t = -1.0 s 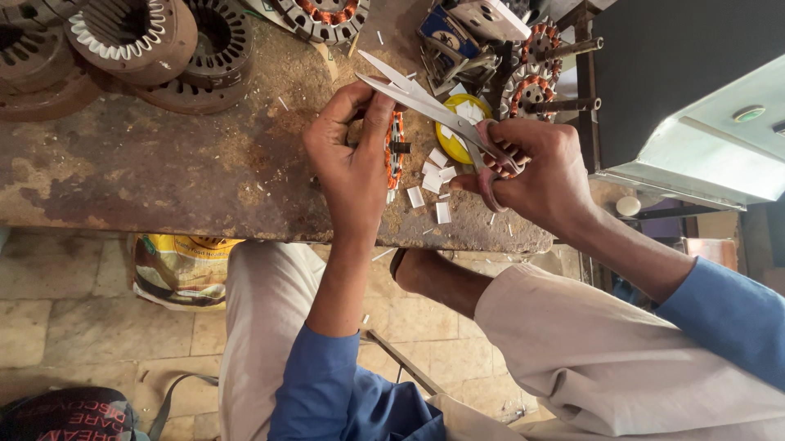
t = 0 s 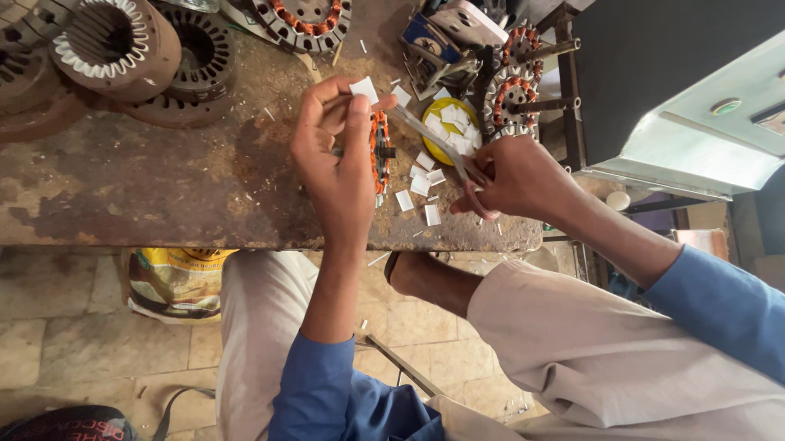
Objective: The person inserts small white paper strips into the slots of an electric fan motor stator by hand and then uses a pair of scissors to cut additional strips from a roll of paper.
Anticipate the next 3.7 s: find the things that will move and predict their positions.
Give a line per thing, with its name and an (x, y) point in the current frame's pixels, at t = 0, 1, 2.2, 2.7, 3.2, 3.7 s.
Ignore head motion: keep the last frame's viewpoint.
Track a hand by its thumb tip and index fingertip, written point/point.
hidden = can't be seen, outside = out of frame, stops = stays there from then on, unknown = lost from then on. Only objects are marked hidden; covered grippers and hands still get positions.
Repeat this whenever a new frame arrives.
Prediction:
scissors with reddish handles: (451, 154) (433, 199) stops
fan stator with copper windings: (378, 152) (378, 152) (362, 133) (358, 131) (342, 140) (332, 138)
small white paper strip: (364, 91) (376, 116) (373, 156) (369, 157) (362, 168) (367, 158)
left hand: (359, 101)/(360, 90) (365, 120)/(366, 122) (348, 113)/(371, 118) (333, 106)/(364, 113) (313, 112)/(356, 116) (295, 111)/(348, 101)
right hand: (468, 194)/(484, 187) (394, 130)/(386, 120) (384, 165)/(384, 153) (379, 168)/(384, 161) (371, 174)/(373, 172) (376, 162)/(383, 140)

